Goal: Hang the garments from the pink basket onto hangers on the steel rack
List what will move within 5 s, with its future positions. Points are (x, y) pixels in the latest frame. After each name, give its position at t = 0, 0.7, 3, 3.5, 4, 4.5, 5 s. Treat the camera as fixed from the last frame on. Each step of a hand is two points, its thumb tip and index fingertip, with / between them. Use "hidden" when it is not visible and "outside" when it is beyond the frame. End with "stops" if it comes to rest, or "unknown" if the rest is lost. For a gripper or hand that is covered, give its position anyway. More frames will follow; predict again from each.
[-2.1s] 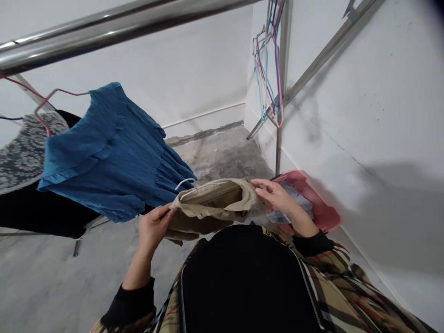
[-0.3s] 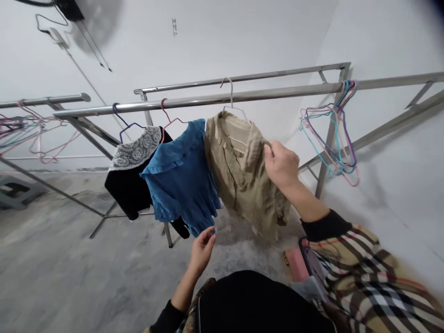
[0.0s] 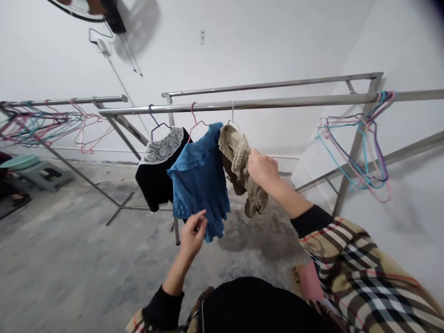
khaki button shirt: (241, 168) (224, 196) (191, 172) stops
white wire hanger: (233, 124) (209, 123) hidden hidden hidden hidden (213, 121)
blue blouse: (201, 180) (199, 188) (176, 165) stops
pale lavender top: hidden hidden hidden (344, 292) (351, 296) (365, 251) (309, 228)
left hand: (205, 220)/(205, 211) (181, 163)/(179, 155) unknown
right hand: (252, 156)/(252, 158) (222, 156)/(221, 155) unknown

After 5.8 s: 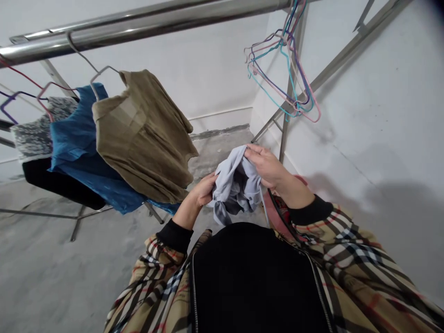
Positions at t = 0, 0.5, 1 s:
pale lavender top: (236, 185) (251, 177) (251, 166)
left hand: (226, 175)/(230, 171) (240, 191)/(242, 176) (204, 143)/(206, 144)
right hand: (238, 150)/(239, 156) (246, 129)/(250, 136) (277, 120)/(273, 123)

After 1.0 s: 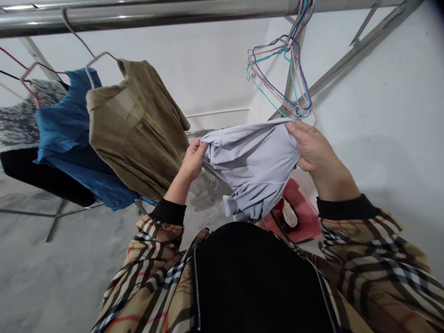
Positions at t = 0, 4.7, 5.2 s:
pale lavender top: (253, 166) (214, 202) (218, 199)
pale pink hanger: hidden (291, 68) (283, 51)
left hand: (207, 141)/(207, 142) (215, 181)/(212, 187) (210, 183)/(208, 187)
right hand: (283, 122)/(278, 125) (308, 103)/(307, 101) (300, 79)/(291, 87)

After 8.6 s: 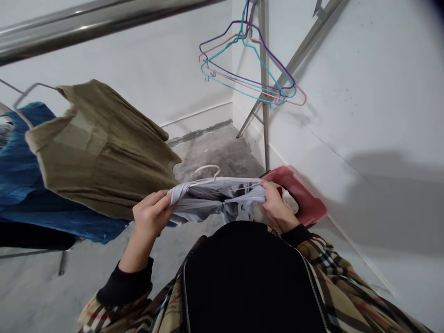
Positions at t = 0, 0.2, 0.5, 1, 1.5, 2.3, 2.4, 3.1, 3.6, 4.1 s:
pale lavender top: (219, 199) (224, 196) (216, 195) (219, 191) (231, 198) (219, 196) (217, 193) (208, 173) (175, 148) (149, 153)
pale pink hanger: (216, 179) (224, 182) (214, 175) (211, 172) (220, 162) (224, 167) (219, 163) (175, 97) (82, 45) (76, 69)
left hand: (174, 197)/(175, 197) (179, 200)/(183, 200) (179, 195)/(180, 198) (181, 187)/(179, 187) (170, 188)/(174, 180) (171, 186)/(177, 182) (165, 184)/(171, 181) (149, 170)/(145, 161) (180, 197)/(178, 192) (192, 197)/(192, 192)

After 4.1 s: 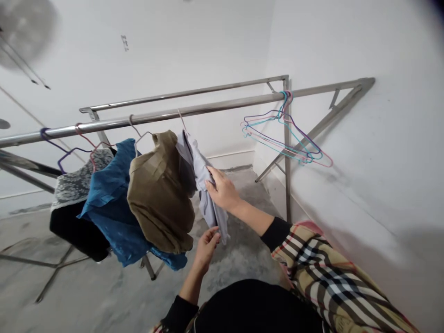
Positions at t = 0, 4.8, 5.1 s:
pale lavender top: (205, 185) (225, 179) (225, 179)
red patterned garment: hidden (271, 233) (261, 235)
left hand: (220, 233)/(218, 228) (253, 219)/(255, 220) (252, 216)/(253, 217)
right hand: (207, 181)/(205, 167) (291, 221)/(280, 219) (295, 216)/(288, 211)

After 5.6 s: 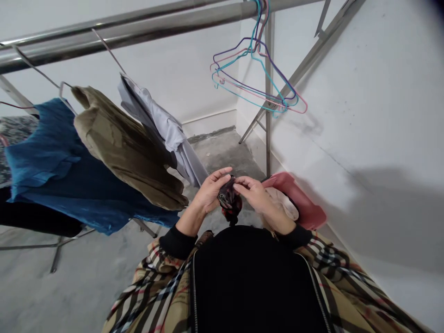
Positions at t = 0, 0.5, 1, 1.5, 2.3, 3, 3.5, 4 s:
red patterned garment: (230, 199) (234, 194) (235, 187) (227, 198) (212, 219) (215, 211) (208, 201) (207, 191)
turquoise hanger: (253, 79) (253, 79) (253, 79) (253, 79) (241, 80) (244, 51) (244, 197) (246, 199)
left hand: (232, 175)/(232, 169) (219, 189)/(228, 177) (191, 175)/(194, 161) unknown
right hand: (233, 189)/(231, 182) (257, 174)/(248, 166) (283, 169)/(272, 159) (262, 183)/(256, 182) (272, 94)/(270, 95) (263, 85)/(256, 93) (252, 201)/(243, 198) (251, 198)/(243, 201)

